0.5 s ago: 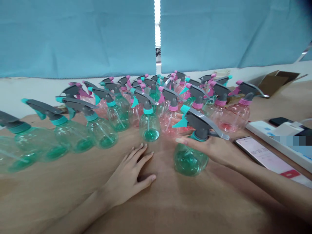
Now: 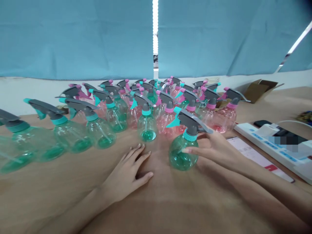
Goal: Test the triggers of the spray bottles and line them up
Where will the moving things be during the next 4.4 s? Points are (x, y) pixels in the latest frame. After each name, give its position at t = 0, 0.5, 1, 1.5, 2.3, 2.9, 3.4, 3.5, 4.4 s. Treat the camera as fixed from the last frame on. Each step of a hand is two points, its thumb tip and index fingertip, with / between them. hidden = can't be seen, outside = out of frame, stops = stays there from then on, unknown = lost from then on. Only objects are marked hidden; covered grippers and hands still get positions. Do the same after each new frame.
green spray bottle: (186, 144) (163, 148) (121, 138) (122, 127) (123, 123) stops
green spray bottle: (147, 121) (147, 121) (147, 121) (147, 121) (147, 121) (149, 129) (171, 159) (177, 161) (187, 150)
left hand: (151, 173)/(149, 154) (141, 183)/(142, 166) (119, 189)/(125, 175) (119, 189)/(126, 176) (120, 187)/(127, 176) (134, 175)/(135, 160) (171, 182)/(164, 153) (176, 184)/(170, 156) (161, 173)/(158, 151)
right hand: (185, 149)/(186, 133) (162, 155)/(169, 143) (114, 143)/(130, 135) (115, 130)/(130, 122) (146, 130)/(150, 126) (142, 136)/(153, 123) (167, 170)/(172, 153) (175, 171)/(170, 147) (175, 132)/(181, 137)

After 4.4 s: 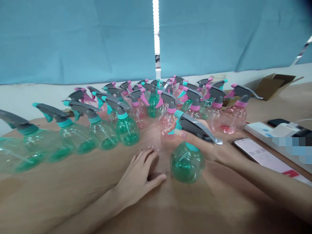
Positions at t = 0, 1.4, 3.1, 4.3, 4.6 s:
right hand: (176, 133)/(183, 138) (174, 140)/(178, 149) (185, 138)/(191, 141) (176, 140)/(175, 137) (175, 141)/(174, 137)

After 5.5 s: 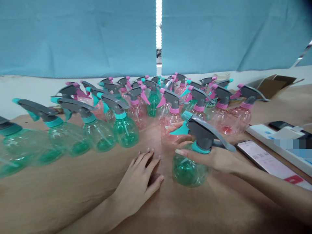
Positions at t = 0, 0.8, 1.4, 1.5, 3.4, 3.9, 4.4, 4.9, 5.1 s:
right hand: (179, 152)/(178, 154) (182, 148)/(180, 147) (189, 150)/(185, 151) (187, 150)/(184, 153) unknown

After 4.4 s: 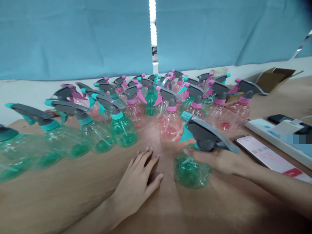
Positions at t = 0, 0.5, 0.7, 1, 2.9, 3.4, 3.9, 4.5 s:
green spray bottle: (193, 157) (193, 157) (193, 157) (193, 157) hidden (198, 161) (196, 163) (158, 139)
left hand: (160, 175)/(160, 157) (161, 174)/(159, 157) (161, 175)/(160, 157) (160, 174)/(160, 157) (159, 173)/(159, 156) (159, 173)/(159, 156) (160, 173)/(159, 157) (148, 188)/(151, 168)

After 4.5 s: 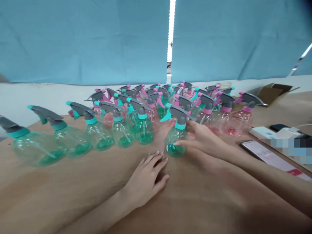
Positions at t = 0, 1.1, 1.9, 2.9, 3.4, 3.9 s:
green spray bottle: (178, 134) (164, 122) (166, 120) stops
pink spray bottle: (185, 112) (185, 112) (184, 119) (221, 157) (238, 159) (224, 152)
left hand: (167, 177)/(168, 161) (166, 176)/(168, 161) (174, 165)/(175, 154) (225, 182)/(209, 145) (239, 189)/(222, 154) (184, 174)/(180, 151)
right hand: (176, 142)/(178, 128) (163, 130)/(167, 111) (180, 120)/(187, 110) (221, 156)/(217, 141) (235, 155)/(211, 128) (211, 141)/(205, 139)

